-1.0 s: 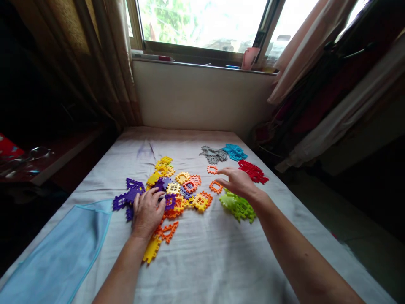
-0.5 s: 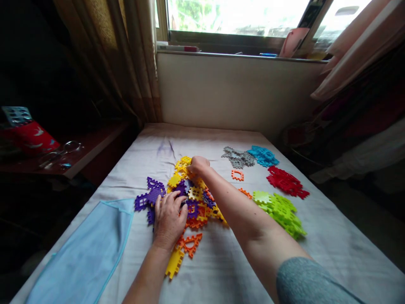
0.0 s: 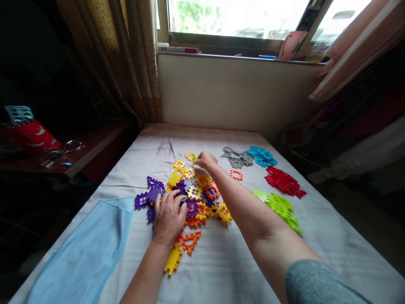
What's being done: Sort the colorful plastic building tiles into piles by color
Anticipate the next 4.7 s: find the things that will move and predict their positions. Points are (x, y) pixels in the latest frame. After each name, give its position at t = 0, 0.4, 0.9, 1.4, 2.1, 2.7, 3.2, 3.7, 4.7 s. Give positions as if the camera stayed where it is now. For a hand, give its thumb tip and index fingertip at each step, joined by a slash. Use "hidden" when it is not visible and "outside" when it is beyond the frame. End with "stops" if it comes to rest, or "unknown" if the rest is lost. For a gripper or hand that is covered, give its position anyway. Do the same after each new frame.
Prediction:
pile of lime green tiles: (280, 210) (280, 210) (280, 210) (280, 210) (280, 210) (272, 214) (258, 203) (236, 187) (219, 173)
lime green tile: (197, 162) (251, 178) (261, 196) hidden hidden hidden hidden hidden hidden
pile of mixed purple, orange and yellow tiles: (185, 201) (185, 201) (185, 201) (186, 201) (178, 206) (175, 211) (173, 208) (174, 208) (168, 212)
left hand: (183, 203)/(186, 197) (183, 203)/(186, 197) (183, 201)/(184, 195) (182, 200)/(183, 195) (174, 197)/(176, 192) (227, 243)/(226, 217) (223, 235)/(220, 217) (211, 187)/(210, 178) (197, 161)/(195, 160)
right hand: (195, 164)/(197, 161) (253, 179)/(251, 179) (261, 182)/(258, 178) (215, 179)/(217, 177) (193, 184)/(197, 179) (269, 217)/(278, 195) (250, 210)/(254, 189) (230, 194)/(235, 177) (225, 181)/(235, 169)

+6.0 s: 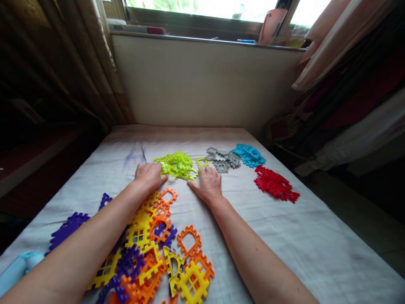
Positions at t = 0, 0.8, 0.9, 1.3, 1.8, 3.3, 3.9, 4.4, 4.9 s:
pile of lime green tiles: (178, 165) (185, 159) stops
pile of mixed purple, orange and yellow tiles: (142, 249) (142, 249) (142, 249) (142, 249) (142, 243) (151, 225) (150, 233) stops
yellow four-pane window tile: (193, 285) (193, 285) (193, 285) (193, 285) (193, 285) (205, 268) (225, 216) (230, 213) (230, 213)
yellow triangular tile: (173, 267) (173, 267) (173, 267) (173, 267) (173, 267) (173, 267) (173, 267) (173, 267) (200, 235)
left hand: (167, 176)/(160, 173) (160, 165)/(162, 158) (164, 165)/(168, 158) (121, 189)/(120, 181) (125, 222)/(120, 210) (162, 261)/(150, 226) (87, 228)/(90, 214) (99, 229)/(101, 216) (103, 230)/(104, 216)
right hand: (188, 181)/(197, 167) (192, 170)/(190, 171) (190, 171)/(188, 172) (190, 179)/(187, 179) outside/(130, 291) (204, 273)/(204, 250) (226, 224)/(226, 211) (215, 227)/(211, 217) (203, 236)/(200, 233)

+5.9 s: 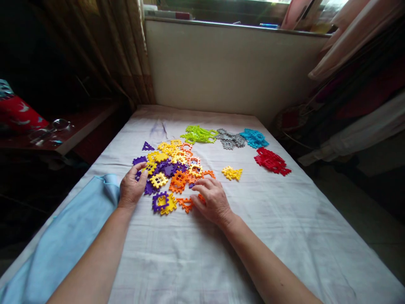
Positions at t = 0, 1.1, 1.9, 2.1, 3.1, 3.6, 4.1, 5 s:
pile of mixed purple, orange and yellow tiles: (171, 174) (171, 174) (171, 174) (171, 174) (171, 174) (171, 174) (171, 168) (165, 166)
solid yellow square tile: (167, 203) (203, 187) (233, 171) (230, 170) (234, 171) hidden hidden hidden
purple square frame tile: (161, 202) (193, 182) (195, 186) (195, 186) (195, 186) (195, 186) hidden hidden
yellow four-pane window tile: (159, 180) (159, 180) (160, 179) (160, 180) (162, 176) (208, 169) (232, 170) hidden
yellow openwork tile: hidden hidden hidden hidden hidden hidden (194, 169) (187, 178)
left hand: (145, 171)/(144, 164) (155, 175)/(156, 172) (159, 186)/(159, 177) (160, 189)/(161, 178) (163, 184)/(159, 169) (191, 203)/(189, 178) (212, 205)/(212, 188) (179, 200)/(187, 189)
right hand: (192, 194)/(191, 191) (206, 193)/(201, 180) (231, 169)/(238, 163) (228, 169)/(229, 164) (207, 174)/(202, 170) (212, 168)/(211, 164) (247, 168)/(247, 164) (185, 187)/(188, 175)

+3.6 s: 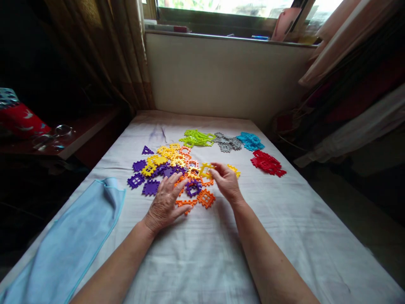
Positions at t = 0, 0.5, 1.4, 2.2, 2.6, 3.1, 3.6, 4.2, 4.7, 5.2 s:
pile of mixed purple, orange and yellow tiles: (170, 173) (171, 171) (165, 169) (166, 171) (163, 170) (161, 171) (168, 174) (173, 178) stops
purple square frame tile: (193, 189) hidden hidden hidden hidden hidden (161, 192) (157, 197) stops
yellow four-pane window tile: (206, 171) (229, 172) hidden hidden hidden hidden hidden hidden hidden hidden
yellow openwork tile: hidden (192, 171) (186, 180) (223, 168) (231, 167) hidden hidden hidden hidden hidden
yellow openwork tile: hidden hidden hidden hidden (183, 159) (183, 159) (230, 165) (231, 163) hidden hidden
bunch of yellow tiles: hidden hidden hidden hidden (169, 151) (169, 151) (169, 151) (174, 152) (179, 161) (179, 163)
left hand: (190, 205)/(188, 180) (211, 207)/(211, 190) (178, 202)/(186, 192) (178, 203)/(185, 194) (174, 195)/(178, 186) (171, 192)/(170, 180) (164, 185)/(165, 181) (180, 148)/(174, 144) (181, 156)/(179, 156) (180, 160)/(179, 156)
right hand: (210, 171)/(209, 166) (244, 170)/(244, 166) (185, 189)/(187, 177) (218, 173)/(219, 167) (194, 163)/(193, 162) (184, 161)/(184, 157) (237, 162)/(236, 160) (208, 168)/(204, 166) (205, 171)/(201, 170) (205, 170)/(202, 169)

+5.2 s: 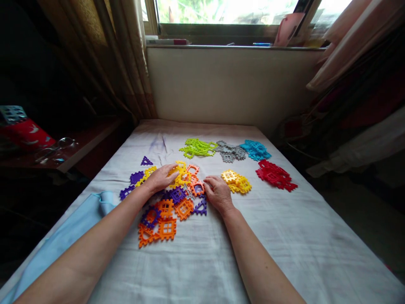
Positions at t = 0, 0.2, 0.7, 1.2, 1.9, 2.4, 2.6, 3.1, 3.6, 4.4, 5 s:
bunch of yellow tiles: (178, 175) (173, 179) (169, 173) stops
yellow open frame tile: hidden hidden (184, 177) (208, 169) (232, 177) hidden hidden hidden hidden hidden hidden
yellow window tile: hidden hidden (173, 185) (173, 185) (173, 185) (177, 180) (215, 164) (234, 174) (230, 178) hidden hidden
solid yellow square tile: hidden hidden (160, 189) (160, 189) (160, 189) (160, 189) (160, 189) (160, 189) (161, 188) (224, 173) (233, 176)
left hand: (178, 173)/(178, 167) (168, 171)/(171, 168) (141, 187)/(143, 182) (142, 185)/(145, 182) (143, 186)/(145, 182) (158, 193)/(156, 183) (161, 195)/(158, 183) (160, 197)/(158, 182) (160, 194)/(161, 187) (159, 194)/(160, 185) (158, 193)/(161, 189)
right hand: (205, 183)/(202, 182) (205, 182)/(202, 179) (185, 181)/(183, 173) (210, 167)/(209, 164) (194, 172)/(193, 169) (176, 183)/(177, 171) (212, 168)/(216, 161) (231, 170)/(236, 168) (174, 184)/(174, 181) (228, 168)/(225, 167) (194, 174)/(194, 173)

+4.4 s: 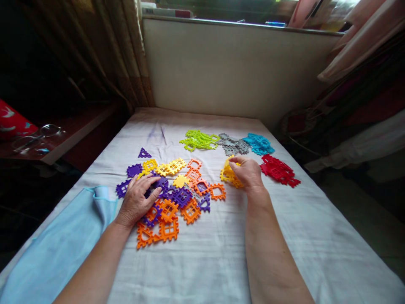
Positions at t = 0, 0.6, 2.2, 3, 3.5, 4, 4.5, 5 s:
solid yellow square tile: (229, 167) (238, 171) hidden hidden hidden hidden hidden hidden
solid yellow square tile: (181, 182) (181, 182) (240, 167) (240, 168) (240, 169) hidden hidden hidden
solid yellow tile: hidden hidden hidden (142, 175) (165, 182) (206, 175) (237, 169) (236, 169)
left hand: (159, 189)/(160, 179) (159, 189)/(161, 183) (154, 185)/(156, 184) (141, 178)/(141, 175) (158, 186)/(161, 180) (160, 188)/(164, 177) (150, 180)/(153, 172) (151, 167)/(148, 161)
right hand: (232, 163)/(229, 161) (197, 169)/(196, 167) (245, 162)/(241, 164) (222, 159)/(221, 159) (167, 176)/(164, 183) unknown

